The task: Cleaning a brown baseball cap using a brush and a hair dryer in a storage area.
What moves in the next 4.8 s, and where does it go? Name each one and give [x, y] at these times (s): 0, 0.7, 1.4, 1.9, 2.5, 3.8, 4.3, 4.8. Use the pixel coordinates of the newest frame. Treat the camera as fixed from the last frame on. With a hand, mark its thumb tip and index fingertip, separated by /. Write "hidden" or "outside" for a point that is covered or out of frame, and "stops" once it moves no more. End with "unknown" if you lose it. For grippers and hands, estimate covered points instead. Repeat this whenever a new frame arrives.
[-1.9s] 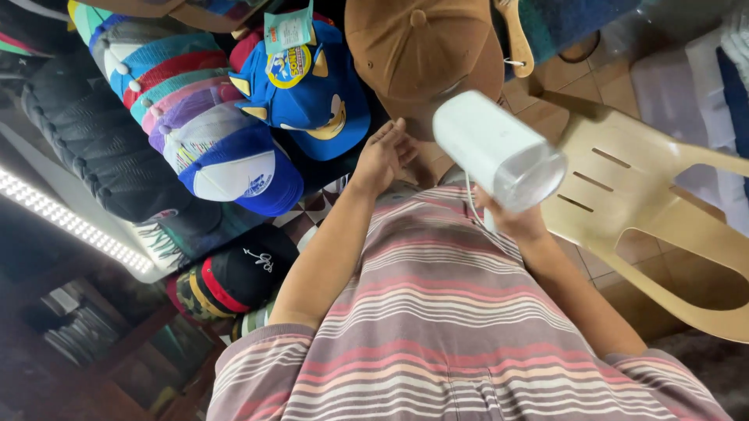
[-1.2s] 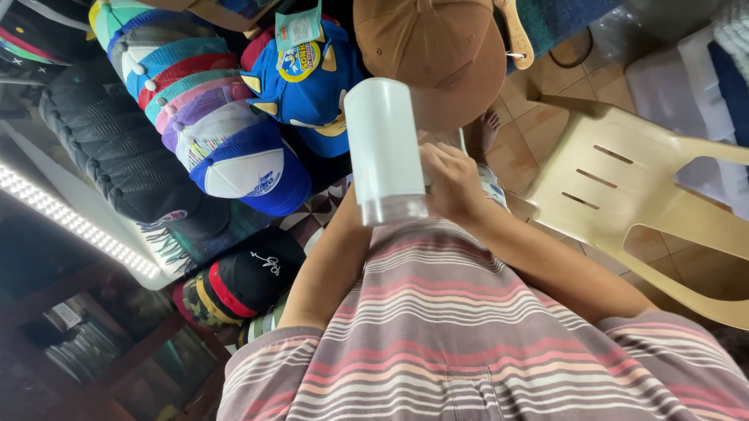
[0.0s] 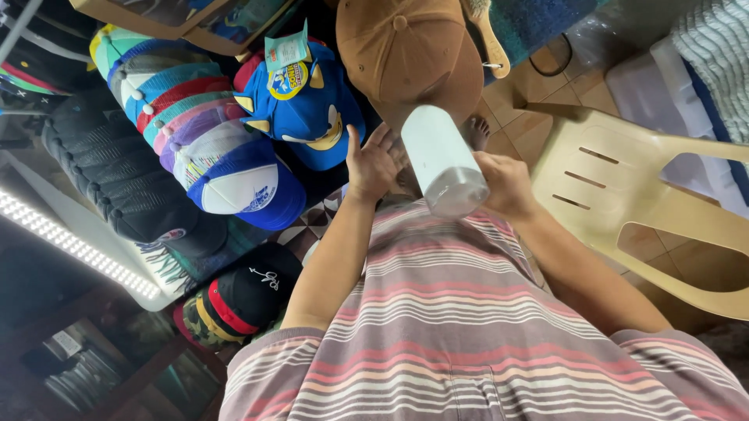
brown baseball cap: [408, 56] [408, 56] [408, 56] [410, 38] [408, 50] [408, 38] [403, 34] [408, 56]
white handheld hair dryer: [444, 161] [492, 134] [515, 123] [538, 47] outside outside outside outside
left hand: [345, 126]/[387, 122] [351, 120]/[391, 117] [355, 118]/[394, 116] [387, 114]/[396, 124] [399, 124]/[407, 125] [397, 116]/[403, 120] [386, 98]/[389, 96] [399, 113]/[396, 100]
right hand: [461, 186]/[468, 168] [474, 157]/[484, 162] [497, 148]/[494, 147] [525, 85]/[516, 95] outside outside outside [388, 8]/outside

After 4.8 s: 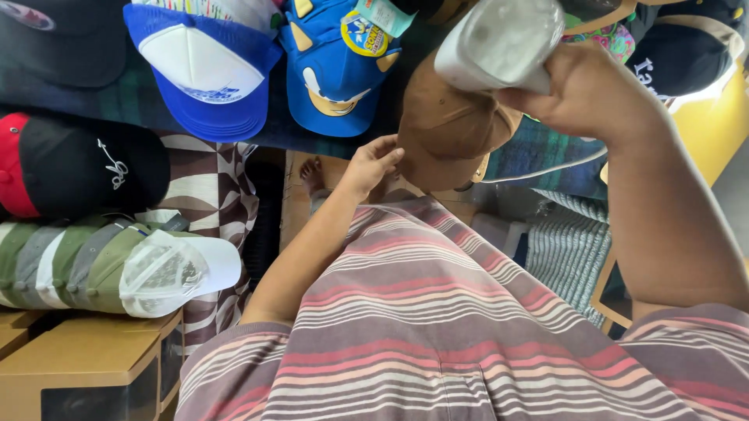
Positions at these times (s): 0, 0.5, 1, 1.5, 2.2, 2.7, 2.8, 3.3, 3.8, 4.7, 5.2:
brown baseball cap: [451, 126] [440, 145] [467, 112] [467, 112] [467, 112] [471, 114] [476, 111] [511, 109] [541, 102] [469, 102] [483, 101]
white handheld hair dryer: [500, 47] [365, 67] [377, 132] [416, 199] [394, 193] [457, 211] [471, 208] [527, 169] [567, 105] [559, 112] [552, 109]
left hand: [402, 152]/[403, 138] [394, 175]/[404, 151] [372, 146]/[393, 150] [358, 122]/[397, 140] [374, 114]/[399, 135] [393, 141]/[396, 140] [396, 140]/[396, 141] [421, 135]/[426, 141] [435, 127]/[452, 146] [381, 119]/[370, 117] [405, 131]/[392, 128]
right hand: [500, 103]/[528, 78] [399, 100]/[422, 62] [414, 164]/[418, 133] [427, 236]/[437, 213] [408, 230]/[417, 208] [457, 231]/[462, 230] [466, 228]/[472, 225] [507, 188]/[518, 171] [555, 138]/[556, 128] [555, 144]/[547, 121] [547, 141]/[538, 115]

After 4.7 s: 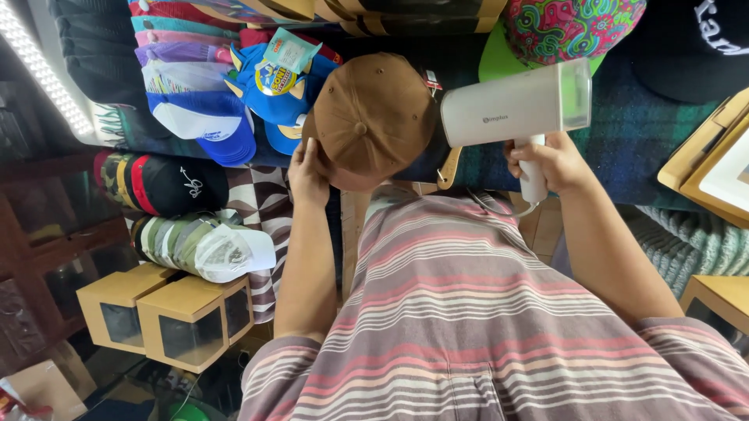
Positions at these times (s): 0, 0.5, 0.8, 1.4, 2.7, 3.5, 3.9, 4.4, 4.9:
brown baseball cap: [369, 120] [369, 121] [367, 119] [368, 133] [282, 149] [388, 124] [398, 122] [363, 126] [363, 126]
white handheld hair dryer: [516, 109] [516, 103] [521, 73] [431, 98] [210, 152] [244, 141] [259, 145] [273, 186] [391, 220]
left hand: [313, 141]/[311, 138] [329, 152]/[323, 149] [326, 150]/[321, 143] [378, 188]/[378, 189] [235, 167]/[252, 176] [257, 167]/[265, 145] [275, 172]/[280, 157] [292, 221]/[297, 192] [336, 254]/[348, 225]
right hand: [511, 150]/[505, 120] [507, 145]/[503, 112] [509, 119]/[504, 108] [435, 146]/[431, 120] [399, 197]/[417, 194] [458, 171]/[474, 157] [455, 173]/[467, 161] [388, 202]/[389, 205] [379, 239]/[388, 219]

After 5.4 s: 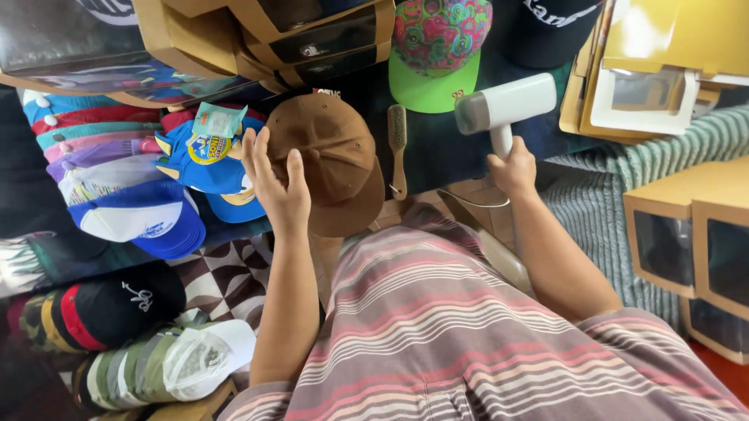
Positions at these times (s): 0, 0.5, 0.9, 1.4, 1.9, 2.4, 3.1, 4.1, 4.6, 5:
brown baseball cap: [328, 161] [322, 165] [326, 159] [326, 158] [334, 162] [337, 153] [342, 140] [346, 133] stops
white handheld hair dryer: [506, 108] [518, 92] [502, 100] stops
left hand: [291, 152]/[265, 129] [270, 168]/[255, 151] [267, 153]/[253, 137] [286, 116]/[278, 99] [270, 119]/[283, 104] [260, 162]/[269, 140] [317, 196]/[319, 190] [292, 187]/[308, 180] [284, 185]/[307, 181] [287, 190]/[314, 187]
right hand: [489, 158]/[507, 147] [505, 128]/[523, 109] [371, 122]/[367, 90] [334, 112]/[328, 81] [330, 109]/[323, 96] [369, 110]/[361, 96] [377, 183]/[374, 176] [385, 148]/[379, 152] [391, 141]/[383, 152] [395, 142]/[389, 149]

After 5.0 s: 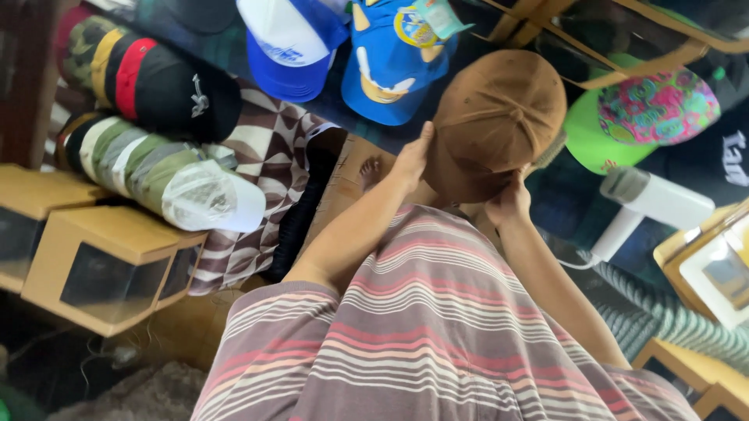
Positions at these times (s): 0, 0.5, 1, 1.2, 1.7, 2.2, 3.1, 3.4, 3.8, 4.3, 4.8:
brown baseball cap: [495, 124] [503, 111] [486, 124] [478, 129] [481, 119] [481, 119] [478, 120] [473, 120] [475, 122] [476, 125] [483, 126]
left hand: [434, 124]/[437, 140] [434, 156]/[437, 152] [403, 110]/[406, 88] [441, 96]/[444, 68] [575, 139]/[593, 135] [517, 218]/[523, 235] [488, 88]/[508, 70] [494, 65]/[503, 43] [464, 50]/[481, 47] [429, 71]/[443, 60] [419, 122]/[425, 135]
right hand: [526, 161]/[507, 162] [524, 157]/[502, 160] [554, 92]/[552, 76] [509, 104]/[509, 89] [616, 219]/[627, 206] [500, 288]/[508, 280] [508, 113]/[521, 90] [503, 85]/[504, 60] [540, 82]/[526, 66] [544, 115]/[530, 98] [498, 168]/[480, 156]

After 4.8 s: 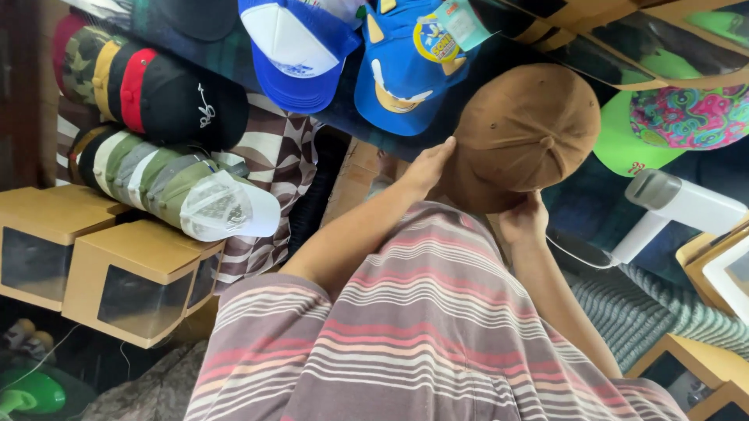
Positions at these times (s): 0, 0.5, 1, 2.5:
left hand: [457, 138]/[460, 146] [457, 149]/[459, 167] [450, 159]/[449, 170] [442, 144]/[446, 140]
right hand: [538, 182]/[518, 167] [529, 192]/[508, 179] [510, 200]/[498, 198] [548, 175]/[540, 168]

